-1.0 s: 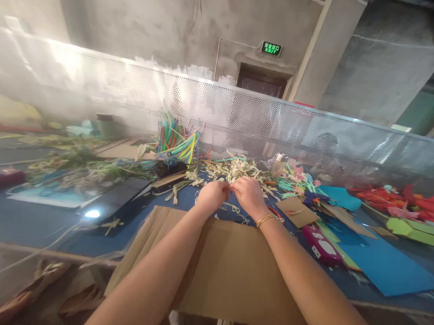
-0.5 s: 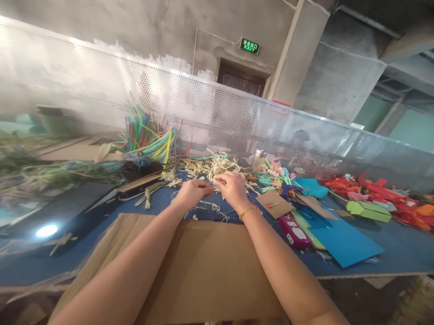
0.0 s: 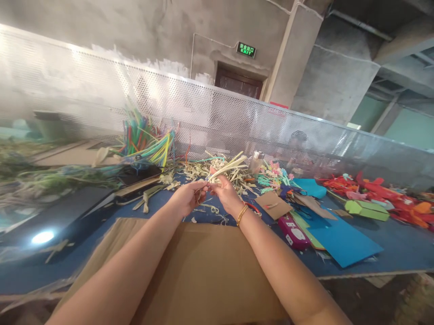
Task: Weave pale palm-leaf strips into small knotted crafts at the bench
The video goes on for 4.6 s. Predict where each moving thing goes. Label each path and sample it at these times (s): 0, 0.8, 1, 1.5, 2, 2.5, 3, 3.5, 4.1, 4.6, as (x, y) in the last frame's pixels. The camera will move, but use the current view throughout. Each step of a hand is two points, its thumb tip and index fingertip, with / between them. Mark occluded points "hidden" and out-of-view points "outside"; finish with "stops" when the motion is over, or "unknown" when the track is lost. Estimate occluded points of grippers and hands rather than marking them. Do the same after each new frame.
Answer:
bunch of pale palm-leaf strips: (224, 170) (212, 171) (212, 172) (216, 173) (234, 178) (214, 174) (217, 174) (221, 174) stops
left hand: (207, 185)/(207, 185) (203, 186)/(203, 190) (208, 191)/(207, 197) (202, 183)/(202, 183) (210, 190)/(211, 189) (205, 181)/(202, 186) (208, 187)/(207, 188) (203, 177)/(203, 177) (206, 191)/(207, 190) (211, 197)/(207, 197)
right hand: (208, 185)/(207, 175) (207, 184)/(207, 188) (208, 184)/(211, 191) (208, 186)/(206, 186) (211, 186)/(207, 188) (208, 187)/(208, 190) (212, 183)/(213, 184) (217, 181)/(217, 182) (216, 183)/(216, 185) (213, 186)/(212, 189)

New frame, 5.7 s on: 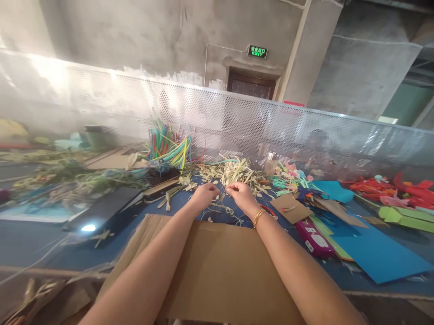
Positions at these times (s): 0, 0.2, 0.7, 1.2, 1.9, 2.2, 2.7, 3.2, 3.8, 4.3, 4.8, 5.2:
left hand: (221, 193)/(218, 196) (222, 190)/(220, 190) (226, 191)/(221, 195) (227, 201)/(223, 202) (228, 197)/(221, 197) (227, 197)/(218, 195) (224, 196)/(222, 192) (222, 191)/(222, 187) (222, 190)/(221, 185) (219, 192)/(222, 192) (222, 190)/(220, 192) (220, 188)/(219, 188)

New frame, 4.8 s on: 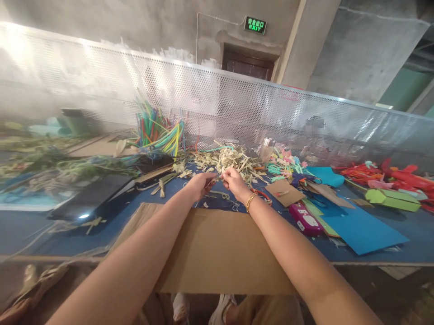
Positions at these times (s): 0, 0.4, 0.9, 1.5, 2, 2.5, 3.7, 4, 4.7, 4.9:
left hand: (217, 176)/(215, 178) (215, 174)/(213, 174) (222, 176)/(219, 179) (225, 182)/(219, 182) (225, 180)/(217, 181) (222, 180)/(215, 178) (220, 176)/(219, 166) (219, 175)/(219, 166) (216, 172)/(212, 167) (216, 173)/(208, 170)

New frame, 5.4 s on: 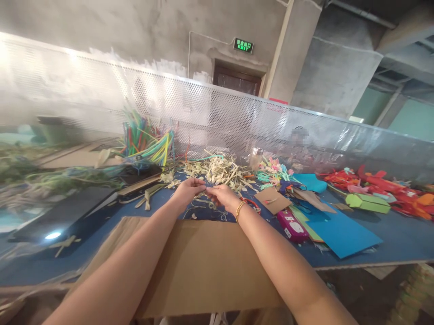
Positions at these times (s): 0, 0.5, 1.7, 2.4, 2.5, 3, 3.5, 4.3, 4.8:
bunch of pale palm-leaf strips: (213, 176) (204, 166) (212, 169) (217, 170) (218, 170) (216, 171) (214, 168) (210, 168) (215, 176)
left hand: (209, 188)/(204, 185) (207, 182)/(205, 185) (214, 191)/(208, 192) (214, 192)/(211, 192) (214, 194)/(211, 192) (212, 192)/(208, 193) (211, 188)/(208, 190) (207, 182)/(205, 185) (211, 187)/(206, 187)
right hand: (204, 189)/(207, 196) (205, 187)/(206, 193) (209, 183)/(208, 185) (214, 179)/(212, 180) (214, 179)/(212, 181) (213, 179)/(217, 182) (211, 181)/(212, 182) (211, 182)/(204, 178) (214, 182)/(210, 178)

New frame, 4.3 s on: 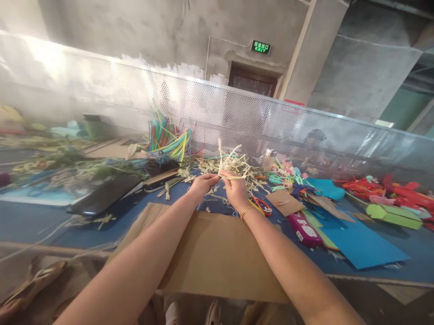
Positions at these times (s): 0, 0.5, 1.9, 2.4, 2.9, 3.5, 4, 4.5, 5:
black smartphone: (108, 194) (108, 194) (121, 210) stops
left hand: (221, 178)/(219, 181) (224, 183)/(220, 183) (127, 180)/(109, 175) (194, 190)/(193, 185) (223, 185)/(221, 185) (224, 177)/(224, 179) (228, 183)/(225, 184) stops
right hand: (225, 179)/(219, 174) (228, 179)/(224, 175) (222, 187)/(220, 188) (226, 185)/(224, 184) (231, 182)/(227, 181) (230, 175)/(230, 176) (229, 177)/(228, 178) (229, 180)/(230, 179) (228, 177)/(230, 174)

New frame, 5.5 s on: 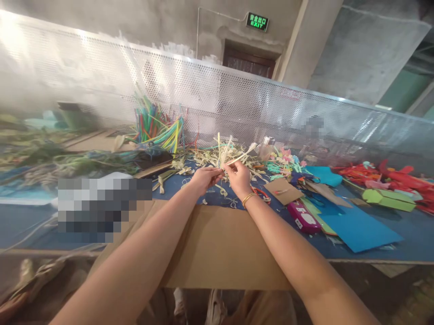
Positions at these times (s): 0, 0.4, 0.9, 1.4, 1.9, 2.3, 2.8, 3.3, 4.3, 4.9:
bunch of pale palm-leaf strips: (226, 157) (223, 159) (215, 162) (224, 162) (223, 159) (225, 160) (224, 160) (215, 161) (222, 171) (220, 163)
right hand: (226, 166)/(227, 167) (222, 167)/(222, 168) (224, 168)/(218, 161) (229, 164)/(225, 159) (226, 165)/(229, 164) (226, 165)/(226, 167) (224, 166)/(224, 167) (218, 172)/(214, 170) (226, 168)/(225, 166) (221, 168)/(219, 168)

